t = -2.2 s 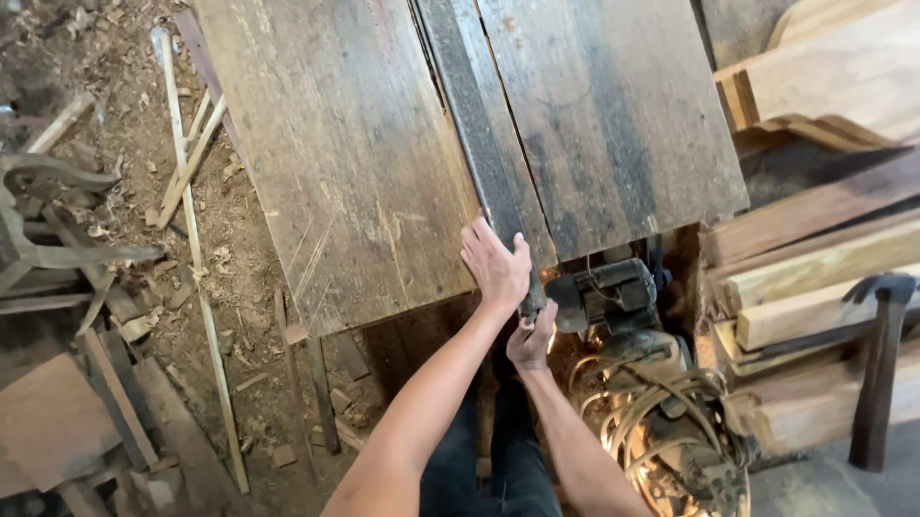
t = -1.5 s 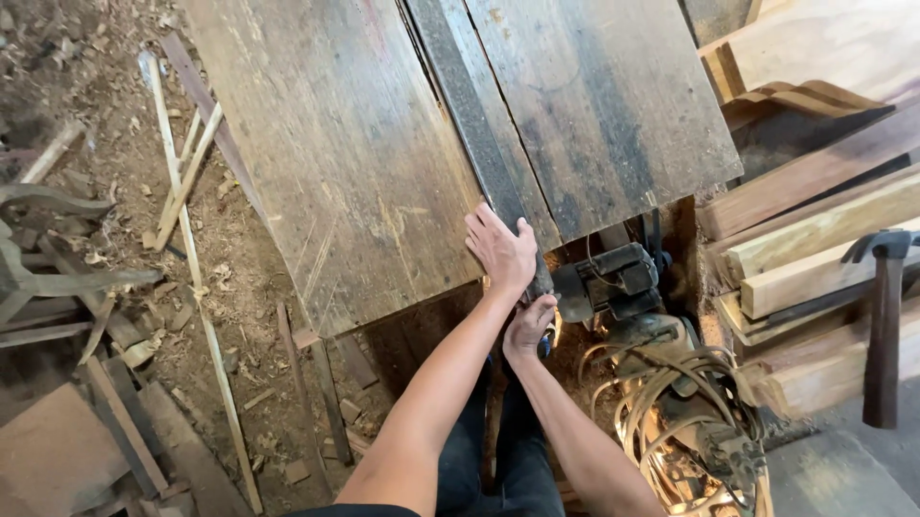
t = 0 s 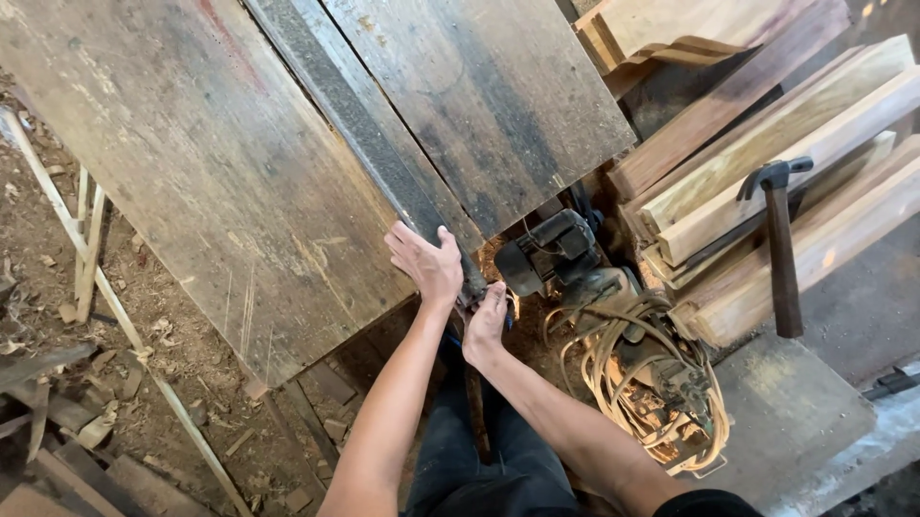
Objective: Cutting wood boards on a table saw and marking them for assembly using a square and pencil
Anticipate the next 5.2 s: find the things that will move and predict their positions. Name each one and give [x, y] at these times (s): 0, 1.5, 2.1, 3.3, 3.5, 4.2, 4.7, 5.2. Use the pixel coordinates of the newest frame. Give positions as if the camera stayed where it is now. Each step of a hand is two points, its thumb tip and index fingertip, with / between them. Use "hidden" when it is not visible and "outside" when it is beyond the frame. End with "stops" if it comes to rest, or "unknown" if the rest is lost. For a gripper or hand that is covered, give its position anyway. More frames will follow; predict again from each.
curved wooden board: [690, 20] outside outside [257, 196] [233, 162] [198, 28] [216, 25] outside
left hand: [447, 236]/[407, 226] [442, 230]/[391, 230] [447, 225]/[412, 228] [293, 202]/[312, 187] [275, 159]/[305, 159] [310, 114]/[298, 118] [304, 101]/[294, 105] [301, 95]/[284, 96]
right hand: [505, 283]/[481, 288] outside/[759, 26] outside [458, 349]/[490, 348] [410, 325]/[440, 314] [358, 288]/[400, 220] [396, 291]/[419, 229] [367, 256]/[393, 198]

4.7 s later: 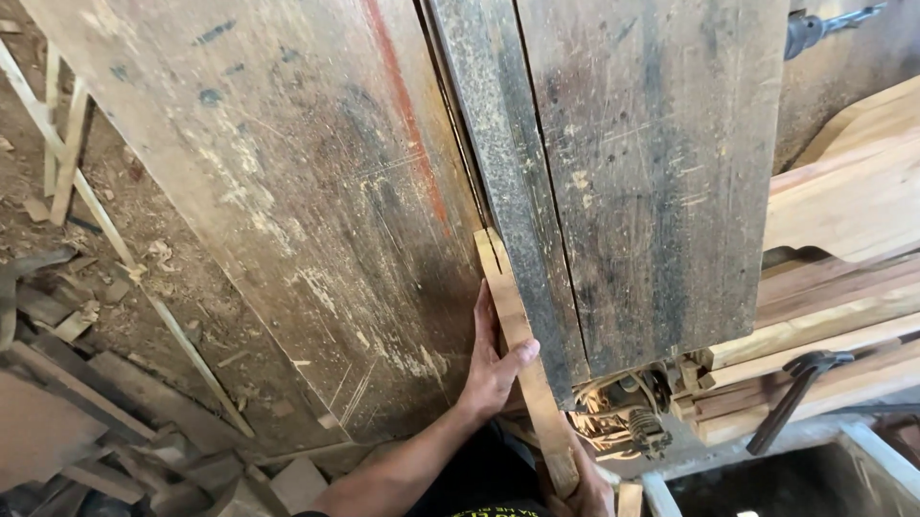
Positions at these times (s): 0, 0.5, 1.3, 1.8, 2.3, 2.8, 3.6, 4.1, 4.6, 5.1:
curved wooden board: [526, 359] [520, 343] [519, 341] [526, 348] [522, 341] [520, 337] [518, 332] [520, 334] [513, 328] [506, 340]
left hand: [532, 345]/[486, 282] [528, 329]/[478, 267] [526, 328]/[479, 264] [429, 201]/[419, 154] [440, 217]/[458, 164] [436, 225]/[457, 165] [437, 212]/[455, 164] stops
right hand: [549, 494]/[567, 419] [540, 475]/[562, 405] [544, 480]/[567, 409] [543, 459]/[569, 418] [539, 455]/[563, 406] [537, 456]/[560, 400] [540, 461]/[558, 392] [547, 461]/[561, 395] [532, 456]/[552, 389] [543, 492]/[554, 402]

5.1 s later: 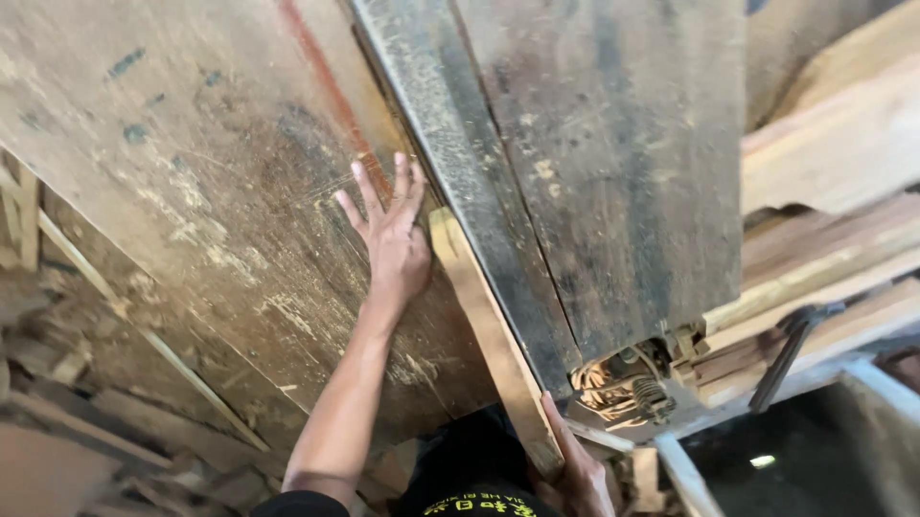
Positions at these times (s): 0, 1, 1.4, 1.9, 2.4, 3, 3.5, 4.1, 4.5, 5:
curved wooden board: [494, 342] outside [861, 134] [826, 114] stops
claw hammer: [785, 350] [785, 350] [785, 350] [795, 362] [841, 250] [897, 153] [861, 164] stops
straight wooden plank: [827, 337] [827, 337] [827, 337] [827, 337] [827, 337] [827, 337] [804, 346] [839, 337] [816, 274] [834, 232]
left hand: [402, 219]/[414, 165] [712, 277]/[708, 239] [735, 269]/[719, 226] [728, 271]/[720, 231] [726, 270]/[722, 232] [735, 275]/[729, 238] [722, 276]/[724, 242] [727, 279]/[726, 244] [730, 278]/[728, 243] [723, 279]/[714, 238]
right hand: [549, 491]/[550, 399] outside outside [818, 328]/[858, 334] [852, 257]/[889, 255] [886, 200]/[910, 191] [776, 360]/[804, 389] [833, 389]/[830, 371] [816, 325]/[799, 321] [811, 275]/[831, 282]

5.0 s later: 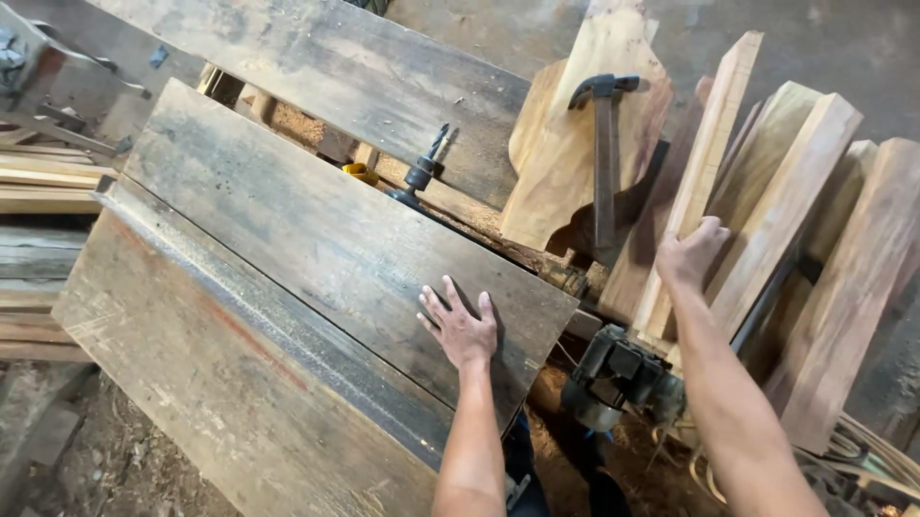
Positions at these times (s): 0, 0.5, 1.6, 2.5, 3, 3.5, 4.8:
straight wooden plank: [699, 187] [716, 183] [720, 287] outside outside outside outside
left hand: [488, 296]/[445, 279] [488, 295]/[447, 277] [494, 297]/[450, 280] outside outside outside outside
right hand: [674, 234]/[697, 225] [671, 242]/[689, 233] [705, 364]/[727, 343] outside outside outside outside/[669, 513]

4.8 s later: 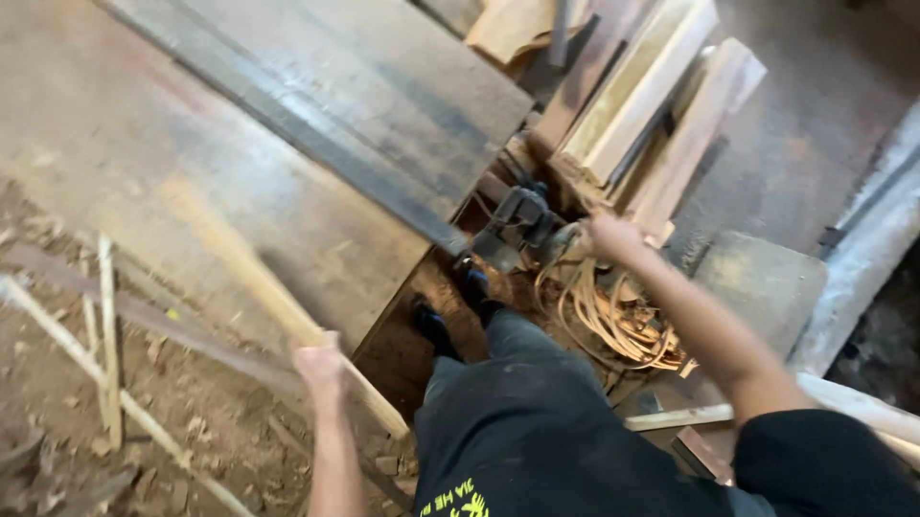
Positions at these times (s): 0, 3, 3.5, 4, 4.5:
straight wooden plank: [285, 309] [287, 248] stops
metal try square: hidden [502, 52] [352, 312] [347, 446] [399, 504]
white marking pen: hidden hidden [450, 282] [438, 399] [428, 373]
left hand: [341, 329]/[328, 333] outside [463, 343]/[461, 348] [421, 400]/[417, 402] [467, 426]/[459, 446]
right hand: [577, 241]/[586, 236] [550, 122]/[543, 122] [438, 326]/[448, 331] [446, 418]/[461, 412] [427, 392]/[460, 405]

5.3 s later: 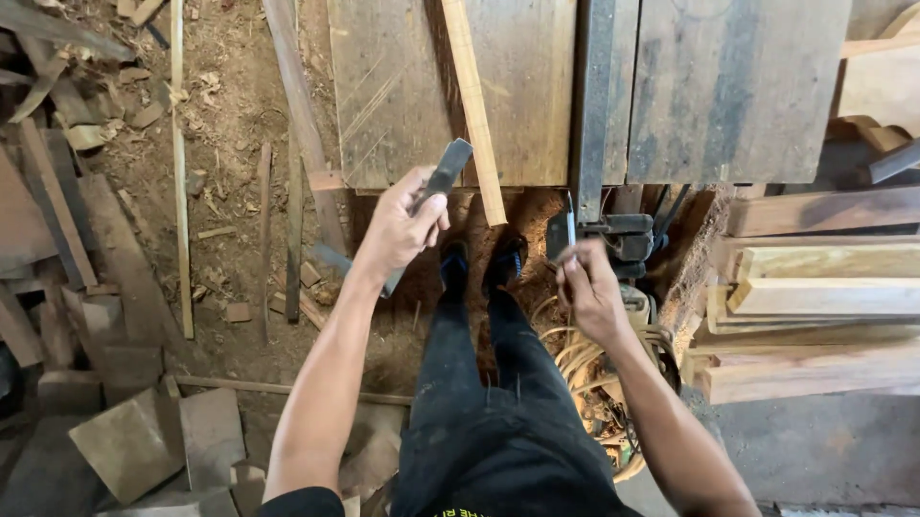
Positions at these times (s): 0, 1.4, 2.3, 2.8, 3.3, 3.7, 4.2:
metal try square: [385, 276] [358, 235] stops
white marking pen: [571, 227] [518, 221] stops
left hand: [443, 199]/[454, 179] [466, 210]/[475, 214] stops
right hand: [569, 264]/[561, 256] [510, 229]/[503, 208] stops

